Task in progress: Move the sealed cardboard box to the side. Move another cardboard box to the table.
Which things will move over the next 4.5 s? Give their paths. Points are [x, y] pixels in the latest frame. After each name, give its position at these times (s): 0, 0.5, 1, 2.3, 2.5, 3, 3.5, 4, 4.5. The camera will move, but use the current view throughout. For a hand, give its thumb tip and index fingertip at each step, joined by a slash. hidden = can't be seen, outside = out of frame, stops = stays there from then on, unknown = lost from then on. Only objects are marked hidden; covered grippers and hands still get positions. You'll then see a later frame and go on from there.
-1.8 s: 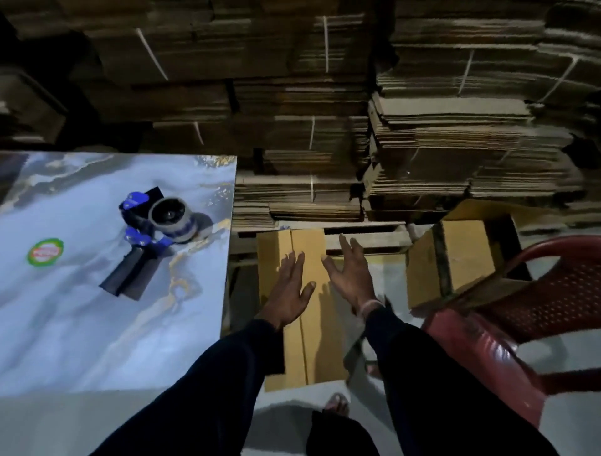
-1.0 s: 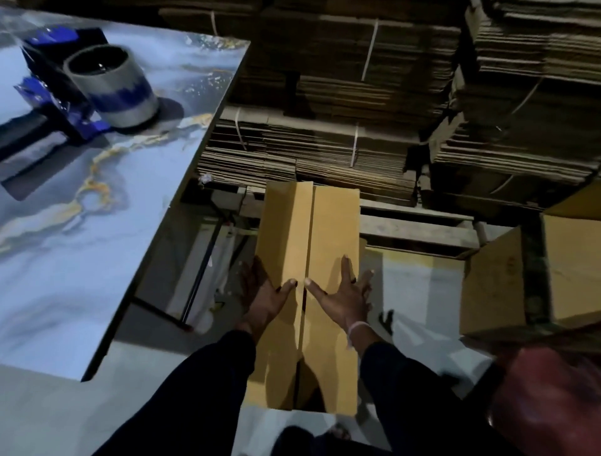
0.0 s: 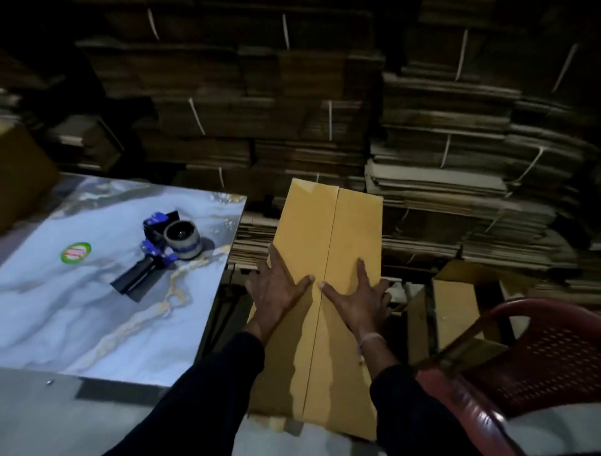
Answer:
long brown cardboard box: [319, 301] [286, 234] outside [2, 215] [9, 207] [1, 201] [7, 198] [7, 207] [22, 212]
blue and black tape dispenser: [164, 246] [164, 246] [164, 246] [164, 246] [164, 246] [172, 233] [210, 255] [190, 201] [153, 154]
left hand: [313, 274]/[267, 244] [270, 195]/[201, 158] outside outside [6, 194]/outside [2, 188]/[7, 162] [18, 189]/[23, 160] [17, 197]/[17, 167] [24, 213]/[17, 184]
right hand: [319, 282]/[362, 260] [285, 205]/[340, 169] [5, 178]/[96, 142] [8, 200]/[70, 176] [15, 194]/[75, 170] [82, 194]/[110, 203] [145, 261]/[152, 276] [123, 195]/[114, 201] [82, 146]/[80, 155]

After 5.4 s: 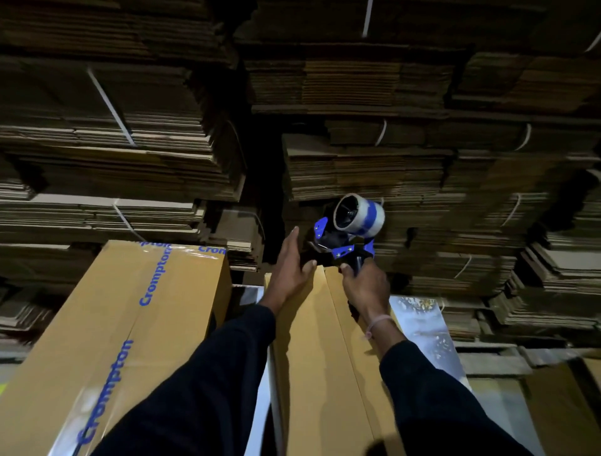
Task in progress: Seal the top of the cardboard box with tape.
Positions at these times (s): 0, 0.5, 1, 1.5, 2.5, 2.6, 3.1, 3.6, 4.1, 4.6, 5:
long brown cardboard box: [333, 362] [336, 359] [336, 356] [338, 355] [336, 349] stops
blue and black tape dispenser: [347, 235] [346, 234] [354, 241] [357, 238] [357, 237] [357, 236] [358, 245] [359, 250] stops
left hand: [314, 262]/[294, 228] [309, 254]/[310, 247] [309, 253]/[314, 257] [314, 260]/[321, 251] [315, 255]/[317, 257] [315, 256]/[319, 256] [320, 264]/[320, 262] [318, 268]/[318, 271] [313, 270]/[319, 275] [293, 271]/[297, 270] [324, 289]/[324, 266]
right hand: [345, 263]/[356, 268] [347, 264]/[356, 269] [349, 267]/[348, 275] [355, 263]/[353, 270] [353, 266]/[354, 275] [354, 264]/[356, 274] [350, 270]/[357, 281] [352, 278]/[355, 283] stops

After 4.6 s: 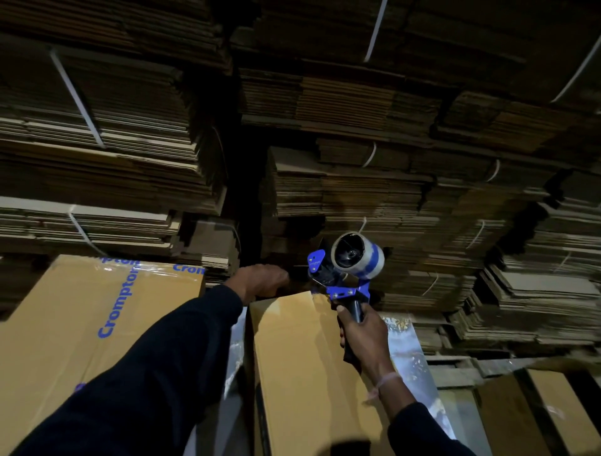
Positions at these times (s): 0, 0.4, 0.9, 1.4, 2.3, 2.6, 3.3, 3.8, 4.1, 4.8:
long brown cardboard box: [317, 376] [319, 377] [326, 394] [332, 405] [333, 433] [336, 442] [335, 425] [331, 415] [336, 423] [339, 417]
blue and black tape dispenser: [347, 275] [346, 273] [337, 280] [334, 285] [338, 299] [341, 313] [334, 317] [332, 309] [339, 314] [357, 381]
left hand: [278, 293]/[281, 291] [313, 315]/[311, 289] [310, 318]/[304, 301] [317, 326]/[305, 297] [298, 307]/[302, 297] [299, 308]/[307, 294] [294, 291]/[299, 281] [298, 284]/[302, 271] [299, 282]/[298, 286] [305, 276]/[299, 286]
right hand: [340, 309]/[345, 315] [340, 305]/[345, 312] [338, 318]/[348, 315] [333, 317]/[339, 316] [333, 340]/[330, 342] [340, 357]/[338, 361] [333, 359]/[334, 360] [331, 352]/[333, 356] [337, 359]/[339, 364] [362, 443]/[364, 445]

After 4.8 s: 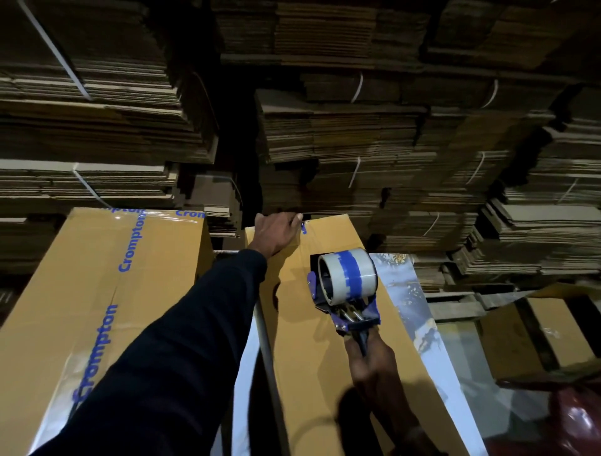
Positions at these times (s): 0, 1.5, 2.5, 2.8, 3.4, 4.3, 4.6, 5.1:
long brown cardboard box: [338, 334] [340, 352] [343, 367] [346, 372] [352, 386] [348, 389] [334, 348] [321, 321]
blue and black tape dispenser: [345, 293] [352, 321] [352, 333] [370, 377] [383, 411] outside [383, 406] [362, 357]
left hand: [298, 213]/[294, 224] [316, 272]/[318, 245] [318, 312]/[329, 280] [322, 299]/[331, 277] [342, 362]/[358, 334] [348, 366]/[355, 335] [337, 345]/[347, 319] [318, 329]/[332, 307]
right hand: [349, 339]/[352, 341] [358, 375]/[358, 364] [359, 387]/[361, 381] [380, 448]/[381, 434] outside outside outside [368, 415]/[372, 420]

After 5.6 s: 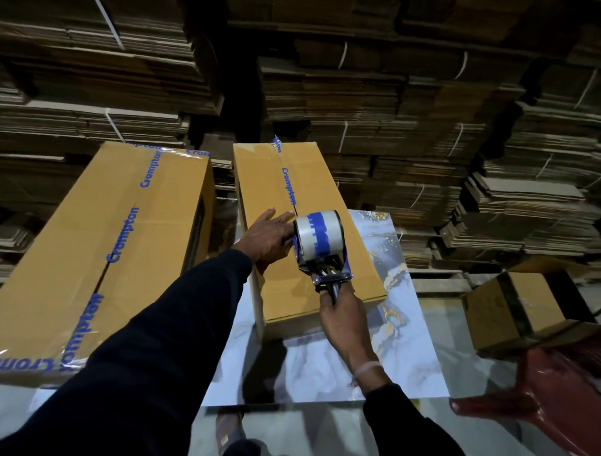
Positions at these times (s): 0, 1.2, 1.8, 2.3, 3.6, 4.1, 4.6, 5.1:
long brown cardboard box: [300, 233] [302, 237] [302, 232] [303, 226] [305, 225] [302, 224] [298, 220] [295, 221]
blue and black tape dispenser: [321, 250] [345, 307] [347, 293] [343, 289] [337, 330] [336, 322] [333, 315] [343, 317]
left hand: [294, 239]/[305, 225] [297, 329]/[318, 270] [305, 307]/[322, 265] [311, 300]/[323, 262] [296, 301]/[331, 266] [296, 279]/[334, 264] [292, 277]/[335, 261] [288, 291]/[334, 257]
right hand: [325, 291]/[329, 291] [343, 357]/[346, 347] [336, 333]/[344, 344] [336, 329]/[341, 341] [326, 359]/[334, 353] [323, 345]/[327, 342] [336, 339]/[339, 331] [357, 339]/[365, 344]

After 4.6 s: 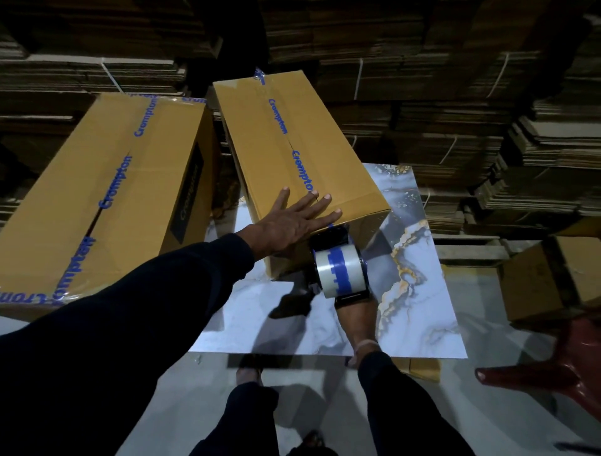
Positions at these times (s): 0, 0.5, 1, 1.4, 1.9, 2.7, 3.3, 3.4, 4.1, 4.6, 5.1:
long brown cardboard box: [296, 165] [292, 165] [294, 164] [293, 161] [295, 160] [287, 158] [287, 156] [289, 152] [287, 155] [287, 156] [316, 180]
blue and black tape dispenser: [339, 271] [350, 273] [364, 270] [375, 272] [408, 266] [348, 109] [322, 76] [319, 72] [323, 82] [327, 84] [363, 105]
left hand: [292, 228]/[336, 209] [288, 243]/[336, 205] [330, 240]/[339, 202] [345, 227]/[340, 195] [330, 240]/[338, 196] [306, 159]/[300, 136] [289, 115]/[281, 96] [286, 106]/[277, 90] [266, 74]/[261, 78] [243, 70]/[236, 81] [281, 93]/[274, 100]
right hand: [341, 295]/[345, 287] [364, 296]/[373, 301] [362, 303]/[369, 292] [368, 304]/[373, 298] [377, 301]/[396, 306] [319, 144]/[328, 150] [304, 107]/[307, 110] [302, 104]/[304, 107] [304, 110]/[307, 114] [309, 113]/[311, 117] [342, 136]/[347, 140]

